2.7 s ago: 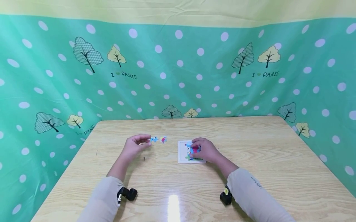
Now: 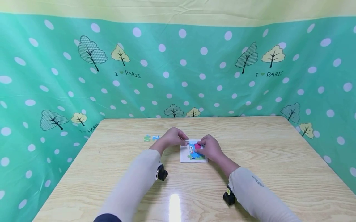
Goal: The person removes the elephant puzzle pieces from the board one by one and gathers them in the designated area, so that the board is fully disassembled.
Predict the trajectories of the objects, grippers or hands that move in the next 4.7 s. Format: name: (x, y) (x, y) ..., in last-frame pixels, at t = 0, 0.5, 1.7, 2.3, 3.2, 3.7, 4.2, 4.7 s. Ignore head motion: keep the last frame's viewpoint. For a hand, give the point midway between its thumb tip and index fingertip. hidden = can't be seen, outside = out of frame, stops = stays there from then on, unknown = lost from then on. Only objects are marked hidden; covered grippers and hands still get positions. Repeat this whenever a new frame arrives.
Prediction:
pale blue and red puzzle piece: (192, 142) (192, 143) (192, 142) (192, 141) (183, 143) (176, 144) (169, 144) (160, 143)
left hand: (186, 143) (186, 145) (188, 143) (189, 144) (180, 144) (173, 146) (165, 146) (157, 145)

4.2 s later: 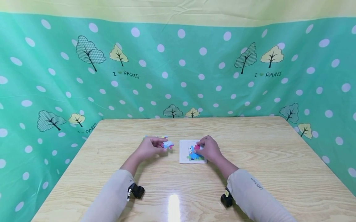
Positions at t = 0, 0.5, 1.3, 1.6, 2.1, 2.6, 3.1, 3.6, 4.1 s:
pale blue and red puzzle piece: (168, 145) (159, 144) (146, 144) (144, 145) stops
left hand: (164, 147) (156, 146) (141, 146) (139, 146) (139, 149) (139, 147) (140, 145) (151, 145) (161, 146)

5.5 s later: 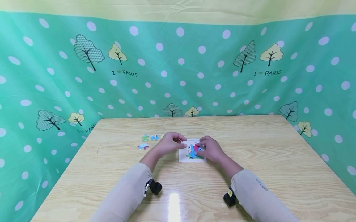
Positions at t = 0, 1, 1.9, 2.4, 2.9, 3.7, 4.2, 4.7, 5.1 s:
blue elephant eye puzzle piece: (191, 149) (191, 149) (191, 148) (191, 147) (187, 147) (180, 150) (173, 149) (168, 150) (162, 149)
left hand: (185, 144) (189, 150) (190, 150) (190, 149) (185, 148) (177, 150) (171, 150) (165, 151) (159, 150)

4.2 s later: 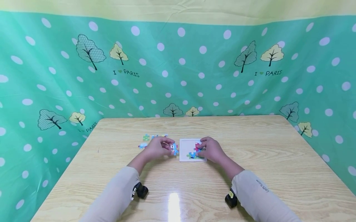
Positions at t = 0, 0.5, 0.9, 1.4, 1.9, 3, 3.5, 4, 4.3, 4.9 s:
blue elephant eye puzzle piece: (174, 149) (168, 149) (162, 148) (155, 148) stops
left hand: (172, 150) (166, 151) (159, 149) (152, 149) (150, 147) (154, 142) (161, 142) (170, 144) (176, 147) (186, 151)

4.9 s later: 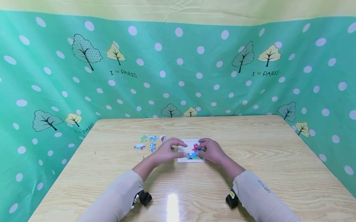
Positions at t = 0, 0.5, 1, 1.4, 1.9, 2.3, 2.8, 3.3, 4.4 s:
blue and green puzzle piece: (191, 156) (191, 156) (192, 156) (192, 155) (191, 156) (191, 156) (192, 154) (187, 151) (177, 151)
left hand: (184, 151) (190, 156) (189, 158) (189, 159) (190, 159) (191, 158) (189, 155) (185, 152) (173, 151)

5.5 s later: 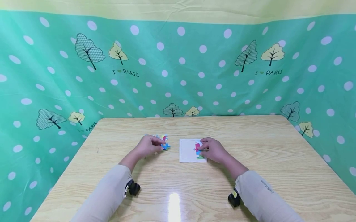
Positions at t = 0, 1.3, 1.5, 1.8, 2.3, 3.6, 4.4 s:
left hand: (161, 147) (160, 145) (161, 144) (163, 143) (168, 142) (190, 139) (191, 144)

